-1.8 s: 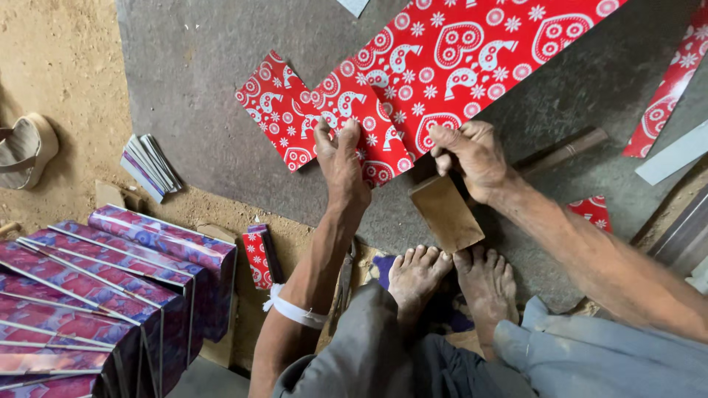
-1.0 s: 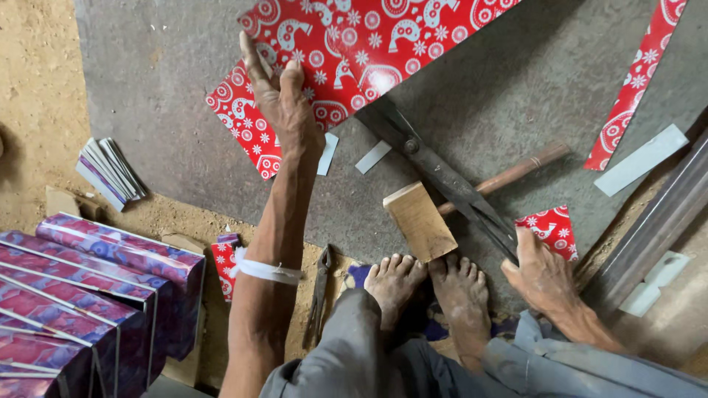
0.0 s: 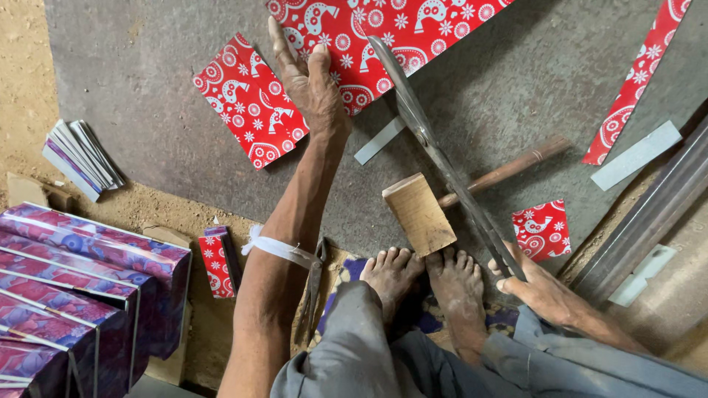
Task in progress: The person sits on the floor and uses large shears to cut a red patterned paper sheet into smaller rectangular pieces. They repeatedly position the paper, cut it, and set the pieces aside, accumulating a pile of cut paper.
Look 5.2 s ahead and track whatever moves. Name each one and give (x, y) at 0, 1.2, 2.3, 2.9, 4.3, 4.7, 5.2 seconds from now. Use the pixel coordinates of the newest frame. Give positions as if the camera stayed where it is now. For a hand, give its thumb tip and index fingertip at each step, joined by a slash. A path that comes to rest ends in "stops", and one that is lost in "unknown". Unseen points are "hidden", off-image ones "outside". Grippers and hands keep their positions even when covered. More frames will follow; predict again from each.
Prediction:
large red patterned sheet: (393, 33) (422, 35) (466, 58) (455, 48) (462, 69) (475, 75) (466, 71)
large metal shears: (437, 155) (437, 130) (444, 135) (434, 142) (486, 190) stops
red patterned template rectangle: (332, 55) (349, 58) (375, 85) (329, 88) (216, 125) (342, 161) (338, 134)
left hand: (320, 52)/(270, 19) (342, 58)/(296, 23) (364, 91)/(322, 63) (319, 100)/(285, 79) (207, 134)/(186, 125) (329, 160)/(321, 153) (337, 129)/(284, 102)
right hand: (502, 285)/(493, 256) (490, 244)/(492, 246) (492, 237)/(493, 231) (498, 239)/(516, 230) (487, 102)/(488, 112) (441, 160)/(432, 163) (471, 193)/(469, 173)

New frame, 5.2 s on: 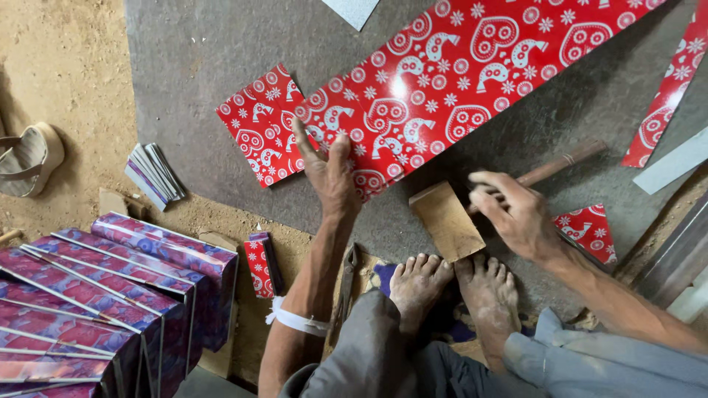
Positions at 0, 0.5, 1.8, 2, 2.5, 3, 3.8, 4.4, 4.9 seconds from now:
large red patterned sheet: (465, 77) (405, 39) (431, 59) (433, 57) (455, 68) (493, 68) (481, 67) stops
large metal shears: (575, 245) (459, 170) (467, 173) (469, 171) (460, 147) (463, 152) (455, 150) (453, 158) (453, 158)
red patterned template rectangle: (345, 144) (329, 68) (364, 86) (366, 84) (377, 95) (395, 108) (357, 117) (252, 145) (250, 144)
left hand: (342, 139)/(297, 117) (325, 66)/(272, 36) (357, 81)/(310, 57) (359, 81)/(313, 56) (368, 94)/(324, 71) (383, 113)/(341, 90) (341, 121)/(313, 105) (226, 151)/(226, 146) (261, 143)/(198, 112)
right hand: (478, 197)/(478, 177) (547, 283)/(552, 261) (528, 281)/(529, 267) (524, 276)/(530, 270) (521, 266)/(526, 264) (523, 256)/(522, 233) (523, 249)/(544, 237) (547, 170)/(552, 150) (518, 105)/(512, 104)

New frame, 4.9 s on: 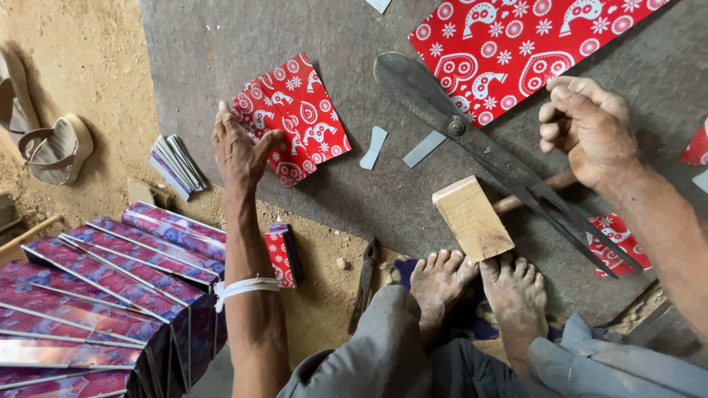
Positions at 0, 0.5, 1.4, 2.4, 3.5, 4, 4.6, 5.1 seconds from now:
large red patterned sheet: (520, 50) (504, 41) (558, 96) (549, 91) (440, 37) (481, 35) (470, 42) (490, 47)
large metal shears: (485, 153) (485, 153) (485, 153) (485, 153) (515, 171) (511, 165) (506, 159) (498, 143)
red patterned template rectangle: (271, 135) (248, 149) (410, 184) (400, 160) (384, 56) (398, 64) (395, 66) (407, 79)
left hand: (282, 133)/(218, 103) (224, 149)/(193, 136) (384, 160)/(377, 144) (389, 160)/(352, 132) (365, 54)/(319, 29) (387, 65)/(343, 39) (389, 68)/(347, 42) (397, 83)/(354, 59)
right hand: (563, 91)/(556, 90) (576, 40)/(586, 51) (478, 210)/(490, 227) (479, 217)/(479, 190) (592, 309)/(586, 274) (579, 306)/(574, 259) (567, 289)/(572, 278) (560, 274)/(566, 271)

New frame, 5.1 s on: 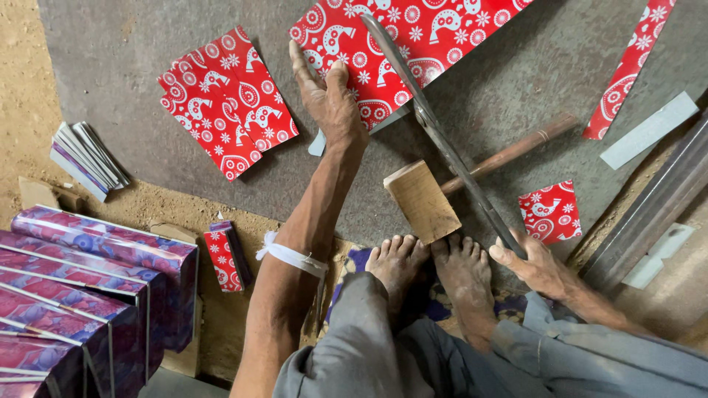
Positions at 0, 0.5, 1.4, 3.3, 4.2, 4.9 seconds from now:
large red patterned sheet: (426, 33) (458, 44) (467, 29) outside outside hidden
red patterned template rectangle: (348, 64) (367, 81) (330, 107) hidden hidden hidden
left hand: (339, 67)/(292, 40) (354, 88)/(311, 63) (313, 112)/(289, 92) (384, 173)/(383, 153) (381, 175)/(382, 156) (397, 191)/(395, 171)
right hand: (496, 252)/(501, 250) (496, 245)/(492, 213) (492, 230)/(506, 230) outside (451, 254)/(452, 240) (538, 113)/(547, 76)

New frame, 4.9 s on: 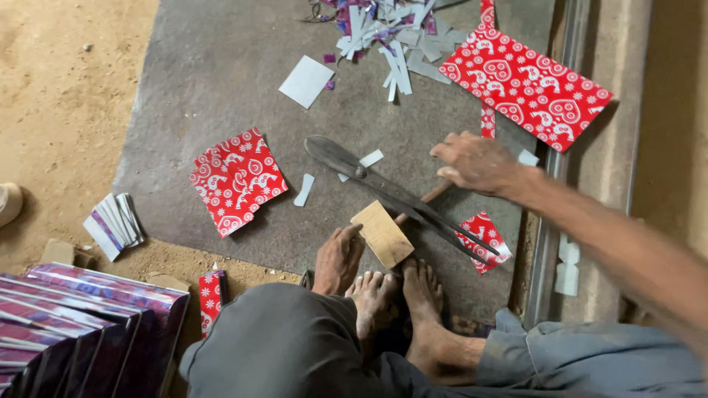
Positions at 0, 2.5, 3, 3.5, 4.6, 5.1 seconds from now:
large metal shears: (387, 190) (387, 190) (387, 190) (368, 192) (379, 188) (385, 172)
small metal snips: (306, 279) (306, 279) (306, 279) (306, 279) (345, 259) (391, 241)
right hand: (443, 179)/(441, 158) outside unknown

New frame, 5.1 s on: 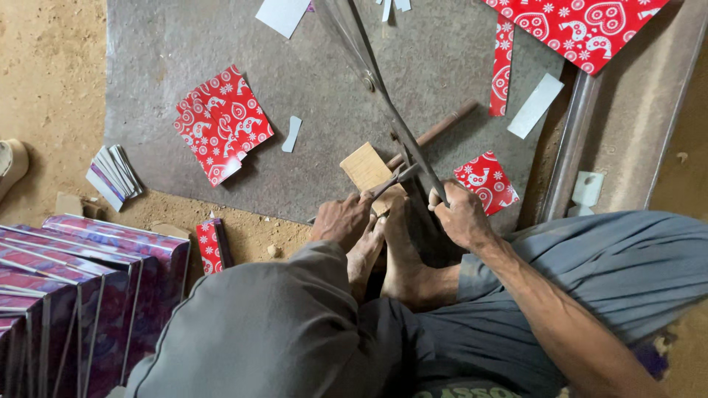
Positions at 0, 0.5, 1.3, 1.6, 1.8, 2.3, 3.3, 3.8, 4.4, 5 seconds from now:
large metal shears: (387, 105) (389, 97) (372, 88) (364, 78) (357, 74) (360, 77) (377, 102) stops
small metal snips: (389, 184) (382, 185) (374, 186) (371, 184) (366, 187) (388, 179) stops
narrow grey strip: hidden hidden hidden hidden hidden hidden outside outside (405, 13) (480, 72)
left hand: (364, 209)/(364, 200) (382, 209)/(362, 182) (378, 204)/(359, 184) (358, 195)/(341, 177) (345, 199)/(330, 182) (350, 214)/(344, 198) (354, 210)/(354, 200) (353, 207)/(351, 197) (356, 202)/(356, 191) (304, 148)/(296, 134)
right hand: (436, 201)/(437, 200) (429, 196)/(426, 190) (391, 154)/(397, 141) (388, 150)/(394, 137) (386, 151)/(391, 136) (385, 152)/(386, 136) (395, 1)/outside (423, 21)/(431, 17) (419, 22)/(423, 14) (493, 71)/(502, 62)

